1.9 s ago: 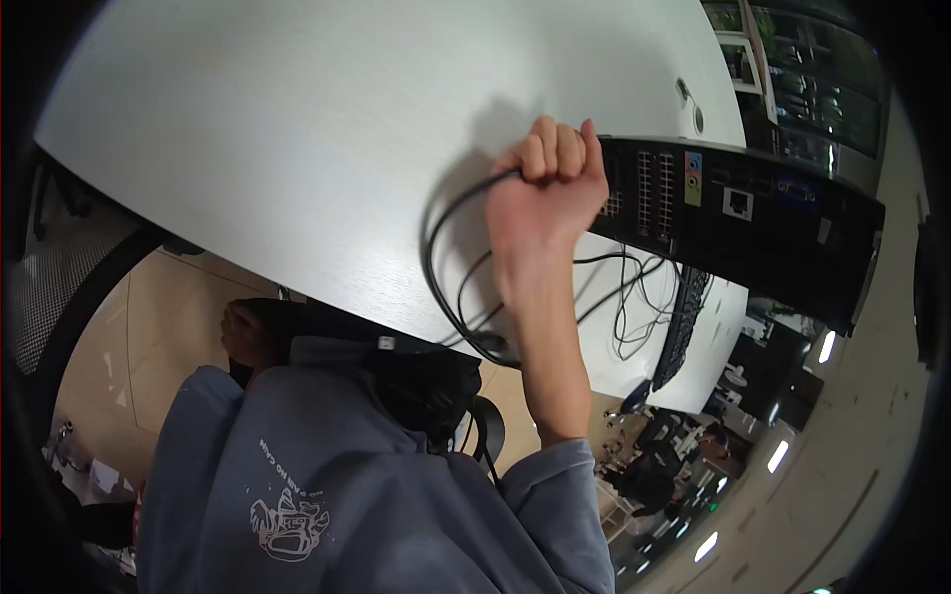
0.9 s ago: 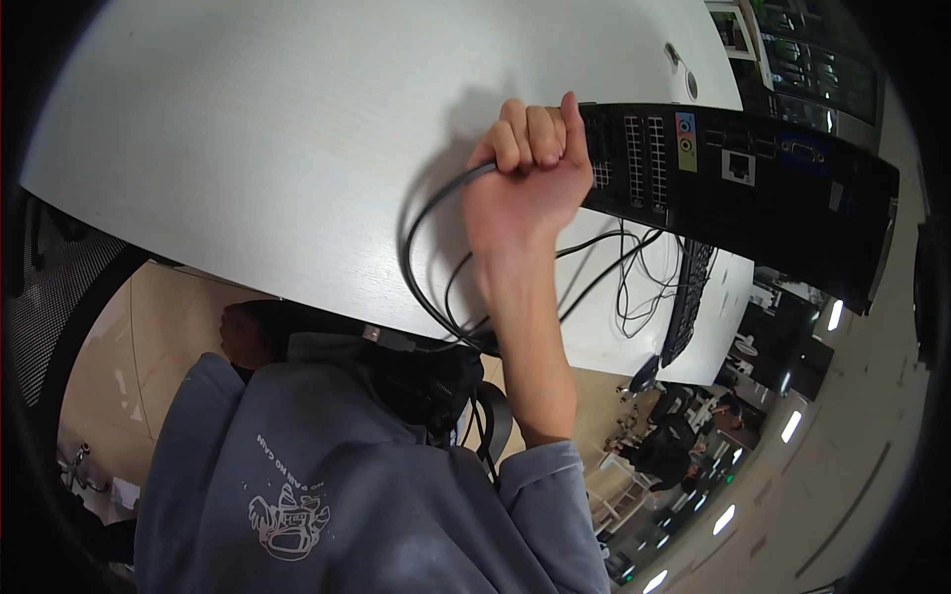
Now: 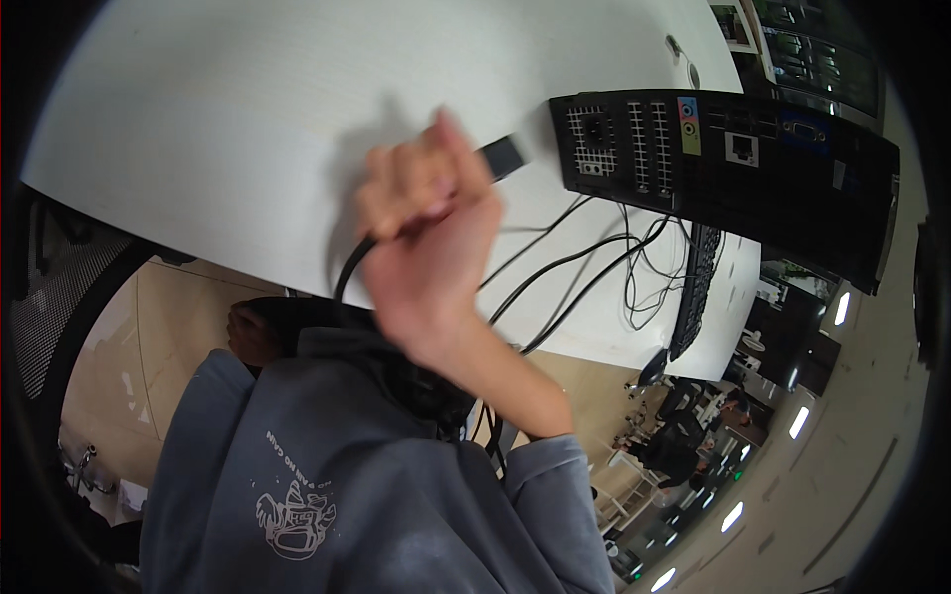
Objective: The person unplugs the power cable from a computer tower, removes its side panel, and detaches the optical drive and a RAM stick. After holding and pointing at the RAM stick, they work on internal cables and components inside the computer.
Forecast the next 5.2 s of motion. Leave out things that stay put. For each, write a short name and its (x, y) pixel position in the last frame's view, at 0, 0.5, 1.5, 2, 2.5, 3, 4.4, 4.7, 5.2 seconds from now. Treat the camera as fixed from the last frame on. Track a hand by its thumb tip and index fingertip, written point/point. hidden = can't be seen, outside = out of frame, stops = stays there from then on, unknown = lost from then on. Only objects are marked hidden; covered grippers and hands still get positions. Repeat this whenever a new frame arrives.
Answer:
black power cable: (345, 279) (511, 381) (819, 335) (733, 261) (710, 212) stops
right hand: (449, 115)/(454, 197) (735, 320)/(688, 394) (816, 352)/(816, 333) (736, 259)/(733, 254) (784, 236)/(794, 213) (774, 215)/(790, 203) (767, 198)/(774, 201) (765, 192)/(775, 198) (697, 289)/(706, 269)

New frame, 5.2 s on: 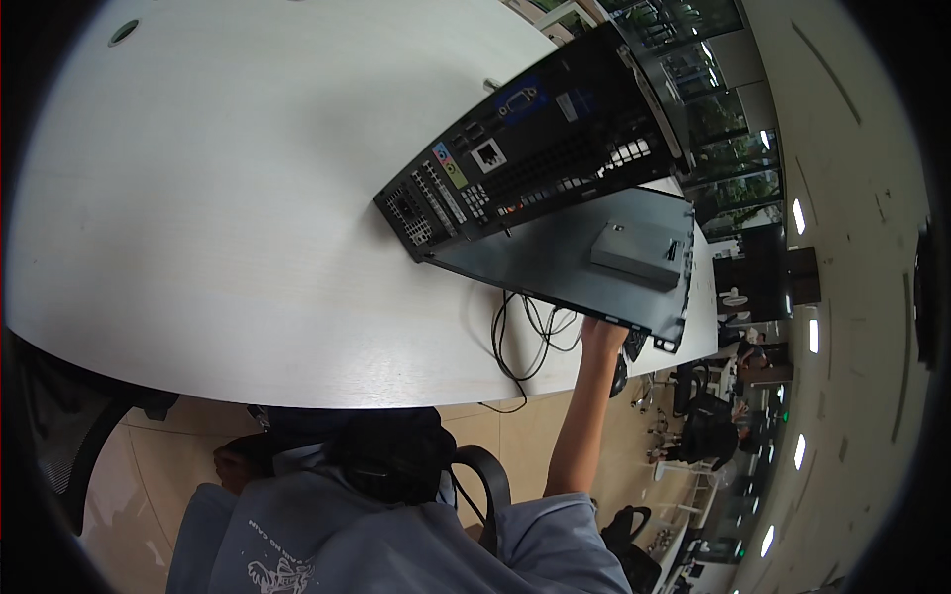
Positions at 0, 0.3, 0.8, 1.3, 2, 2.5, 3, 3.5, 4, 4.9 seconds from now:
black computer tower: (535, 146) (535, 146) (535, 146) (535, 146) (535, 146) (547, 113) (529, 110) (515, 87) (527, 89) (529, 81)
metal side panel: (582, 260) (556, 288) (525, 286) (493, 290) (504, 288) stops
right hand: (613, 288)/(616, 266) (603, 349)/(621, 331) (563, 364)/(576, 339) (546, 374)/(555, 365) (607, 171)/(604, 154) (611, 124)/(578, 119) (605, 126)/(578, 128) (608, 131)/(585, 125) (606, 132)/(605, 125) (619, 134)/(633, 126)

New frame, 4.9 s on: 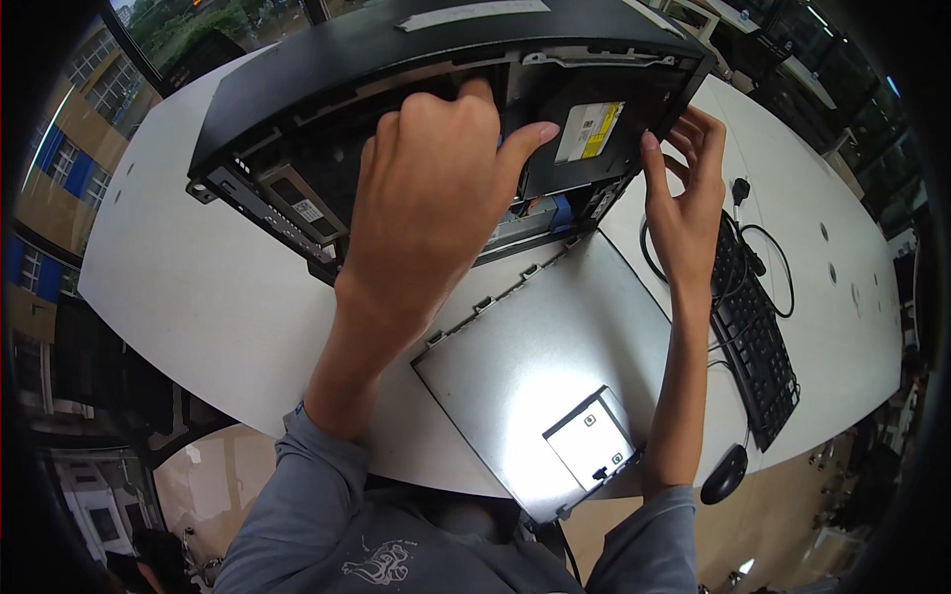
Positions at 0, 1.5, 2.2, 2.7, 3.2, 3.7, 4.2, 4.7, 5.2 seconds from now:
slim black optical drive with yellow label: (585, 134) (587, 133) (589, 133) (587, 133) (584, 132) (585, 133) (563, 138) (566, 137) (576, 158)
left hand: (539, 132)/(477, 142) (504, 110)/(455, 135) (502, 124)/(459, 146) (503, 124)/(461, 141) (507, 123)/(469, 136) (508, 123)/(467, 144) (477, 132)/(445, 141) (501, 141)/(460, 124) (515, 171)/(471, 145)
right hand: (649, 134)/(673, 111) (646, 137)/(672, 110) (641, 138)/(670, 112) (641, 139)/(674, 112) (640, 139)/(674, 111) (640, 140)/(676, 111) (640, 135)/(680, 106) (641, 131)/(650, 122) (652, 153)/(659, 152)

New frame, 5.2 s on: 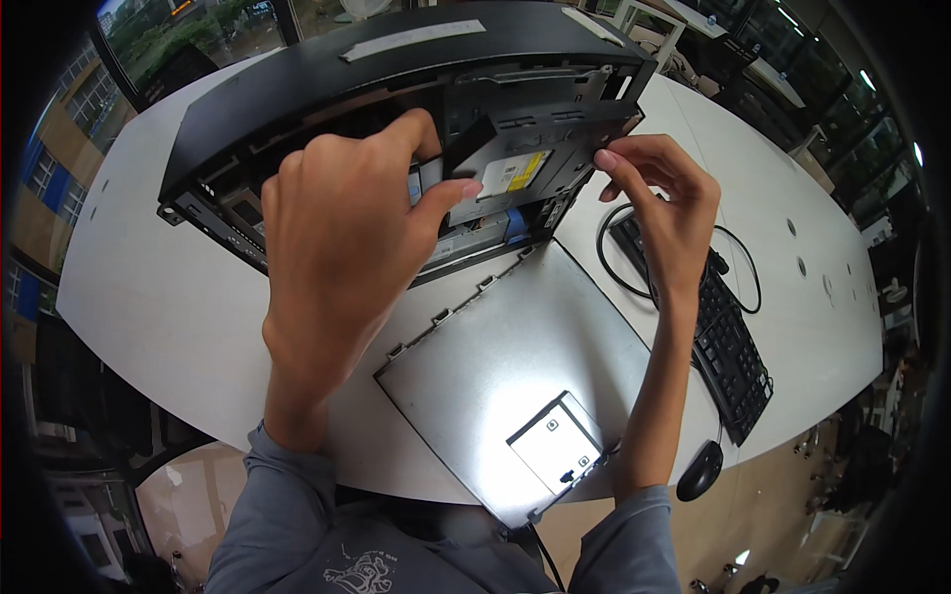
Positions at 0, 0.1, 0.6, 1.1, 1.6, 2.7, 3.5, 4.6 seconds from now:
slim black optical drive with yellow label: (516, 166) (531, 177) (577, 259) (638, 262) (592, 298) (539, 317) stops
metal drive cage with blue latch: (535, 89) (535, 89) (535, 89) (535, 89) (535, 89) (535, 89) (535, 89) (527, 139)
left hand: (462, 182)/(419, 159) (469, 198)/(434, 174) (541, 267)/(526, 256) (605, 330)/(583, 315) (571, 339)/(564, 286) (489, 223)/(441, 217) (482, 151)/(429, 162) (488, 141)/(428, 138)
right hand: (599, 157)/(606, 155) (610, 161)/(619, 159) (651, 163)/(694, 149) (668, 209)/(698, 180) (620, 244)/(621, 206) (580, 225)/(579, 227) (522, 172)/(503, 206) (500, 197)/(479, 188)

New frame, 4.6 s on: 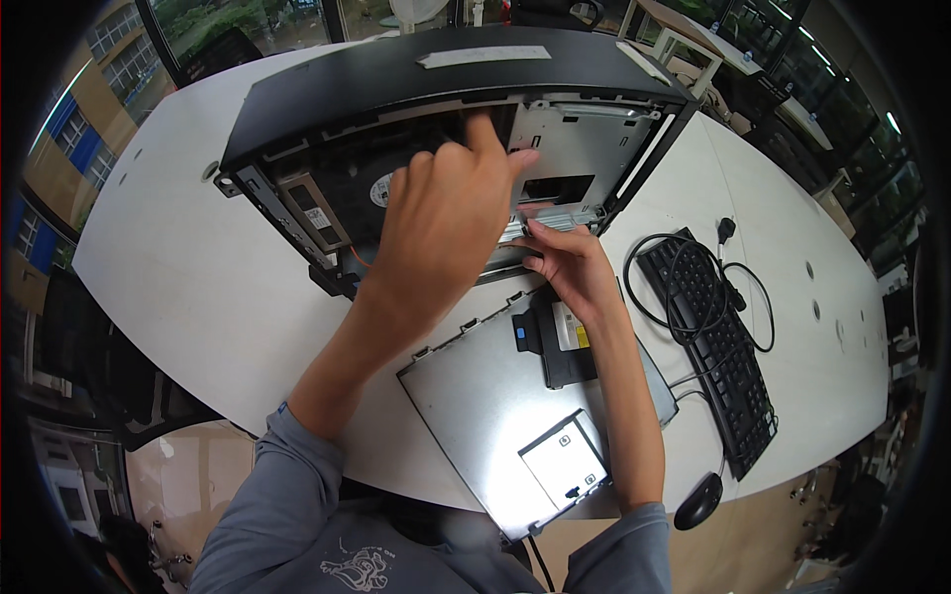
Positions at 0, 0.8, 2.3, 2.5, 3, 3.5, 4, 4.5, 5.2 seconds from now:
metal drive cage with blue latch: (572, 166) (565, 170) (562, 204) (592, 231) (741, 342) (724, 349) (713, 354) stops
left hand: (537, 165)/(481, 154) (509, 172)/(463, 173) (494, 242)/(465, 202) (485, 282)/(470, 240) (491, 268)/(496, 207) (509, 267)/(493, 202) (519, 276)/(509, 202) (521, 279)/(517, 212) (529, 289)/(520, 225)
right hand: (540, 218)/(519, 207) (537, 225)/(532, 230) (563, 270)/(556, 269) (612, 309)/(605, 305) (749, 385)/(742, 369) (686, 370)/(702, 347) (549, 242)/(543, 208) (540, 247)/(549, 209) (543, 245)/(546, 200)

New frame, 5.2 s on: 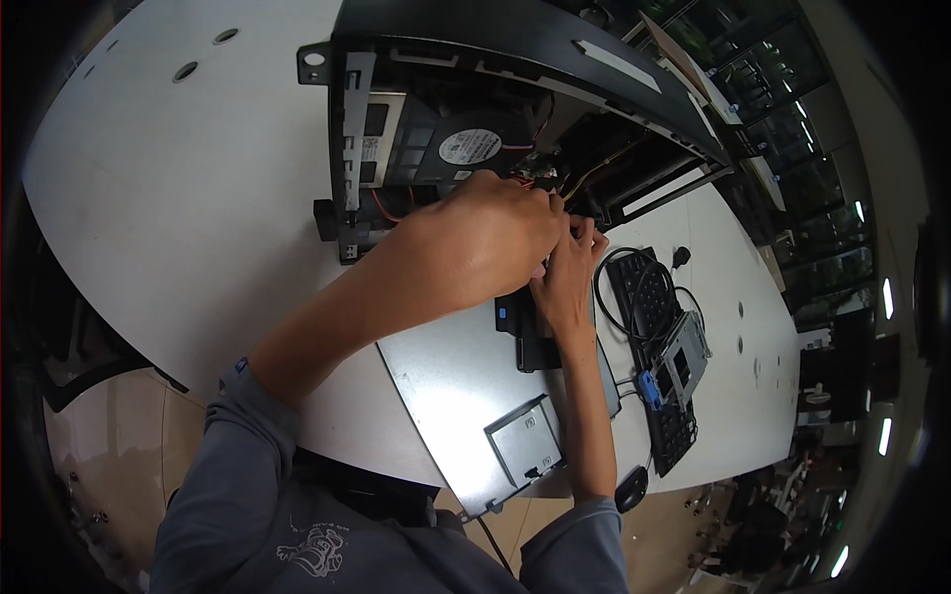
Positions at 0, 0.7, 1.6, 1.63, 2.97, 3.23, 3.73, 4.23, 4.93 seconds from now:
RAM stick: hidden hidden hidden hidden (617, 148) (611, 168) (632, 264) (485, 326) (536, 294)
left hand: (526, 272)/(529, 208) (545, 279)/(551, 222) (582, 226)/(592, 182) (582, 226)/(593, 182) (521, 380)/(559, 342) (519, 363)/(555, 321) (573, 333)/(600, 308) (437, 388)/(468, 258) (435, 326)/(451, 269)
right hand: (532, 231)/(547, 189) (668, 153)/(709, 130) (680, 129)/(673, 87) (679, 129)/(673, 87) (585, 172)/(595, 171) (587, 177)/(591, 189) (585, 296)/(601, 295) (489, 343)/(488, 348) (537, 324)/(538, 319)

